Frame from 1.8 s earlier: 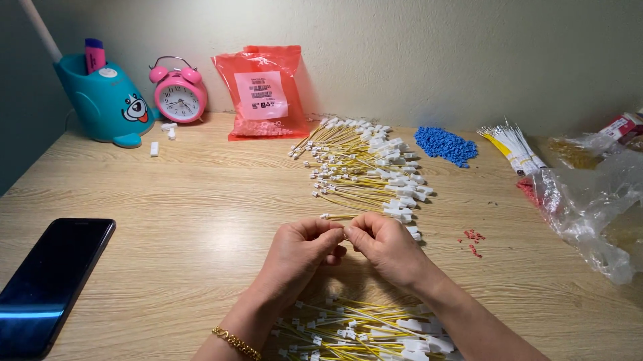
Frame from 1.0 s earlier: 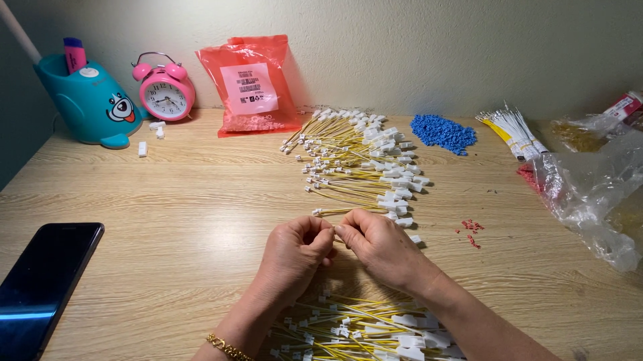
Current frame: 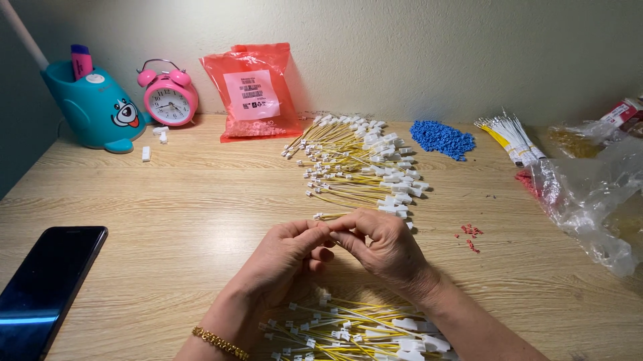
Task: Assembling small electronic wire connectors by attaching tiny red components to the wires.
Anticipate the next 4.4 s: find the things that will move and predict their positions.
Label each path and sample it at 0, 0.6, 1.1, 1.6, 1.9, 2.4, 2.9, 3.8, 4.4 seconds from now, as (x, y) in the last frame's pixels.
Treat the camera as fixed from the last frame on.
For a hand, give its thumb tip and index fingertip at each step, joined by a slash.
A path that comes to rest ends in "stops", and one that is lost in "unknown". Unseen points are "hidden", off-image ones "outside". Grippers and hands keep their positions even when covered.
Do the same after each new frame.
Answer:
yellow and white wire with white connectors: (360, 239) (357, 231) (359, 232) (366, 241) (367, 240) (367, 234) (351, 216) (359, 210) (359, 210)
yellow and white wire with white connectors: hidden hidden hidden hidden hidden hidden hidden (373, 306) (401, 278)
left hand: (329, 229)/(334, 235) (327, 226)/(321, 218) (330, 230)/(336, 234) (331, 234)/(334, 240) (331, 235)/(334, 240) (337, 233)/(339, 242) (318, 217)/(318, 216) (320, 226)/(326, 223) (367, 283)/(363, 279)
right hand: (330, 236)/(327, 230) (339, 225)/(337, 225) (338, 232)/(339, 230) (336, 239)/(334, 233) (336, 238)/(330, 233) (342, 235)/(341, 236) (366, 220)/(355, 206) (397, 299)/(398, 297) (425, 288)/(424, 274)

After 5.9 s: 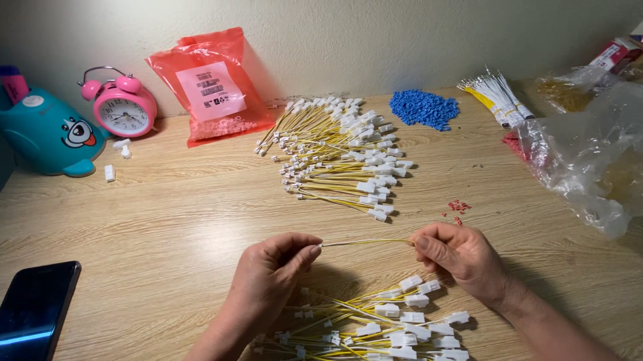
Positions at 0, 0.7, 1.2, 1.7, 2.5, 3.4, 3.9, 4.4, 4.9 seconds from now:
yellow and white wire with white connectors: (370, 241) (348, 229) (352, 226) (349, 228) (351, 227) (352, 228) (353, 233) (354, 240) (340, 234)
left hand: (319, 252)/(323, 249) (300, 247)/(305, 251) (308, 237)/(311, 246) (303, 240)/(307, 245) (306, 240)/(310, 246) (307, 241)/(309, 242) (311, 235)/(315, 230) (311, 233)/(316, 237) (306, 230)/(309, 234)
right hand: (421, 242)/(412, 248) (450, 218)/(452, 212) (439, 217)/(442, 215) (445, 217)/(447, 214) (437, 219)/(440, 218) (431, 219)/(435, 219) (320, 221)/(324, 232) (314, 224)/(324, 231) (307, 234)/(302, 229)

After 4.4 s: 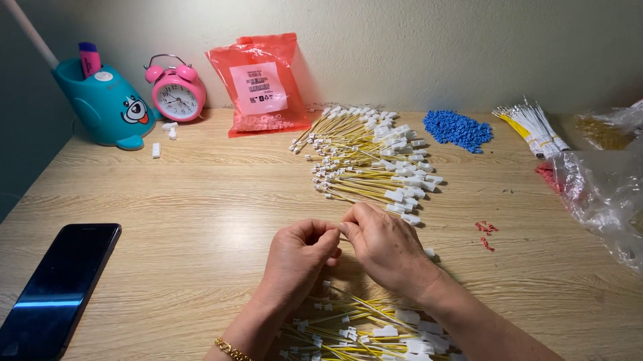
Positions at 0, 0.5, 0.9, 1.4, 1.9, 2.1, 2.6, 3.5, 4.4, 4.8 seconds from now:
yellow and white wire with white connectors: (380, 244) (368, 235) (368, 238) (361, 231) (358, 236) (362, 242) (363, 236) (365, 232) (376, 253) (376, 253)
yellow and white wire with white connectors: hidden hidden hidden hidden hidden hidden hidden hidden (379, 325) (382, 273)
left hand: (337, 232)/(342, 237) (334, 228)/(336, 233) (336, 234)/(337, 241) (324, 227)/(322, 212) (327, 228)/(335, 237) (331, 230)/(338, 240) (330, 228)/(335, 236) (330, 224)/(334, 229) (322, 218)/(313, 206) (328, 226)/(344, 235)
right hand: (342, 224)/(350, 232) (336, 231)/(331, 226) (338, 236)/(332, 233) (339, 230)/(338, 229) (337, 235)/(336, 232) (337, 236)/(336, 235) (336, 229)/(332, 225) (343, 231)/(336, 227) (356, 304)/(368, 301) (369, 271)/(379, 284)

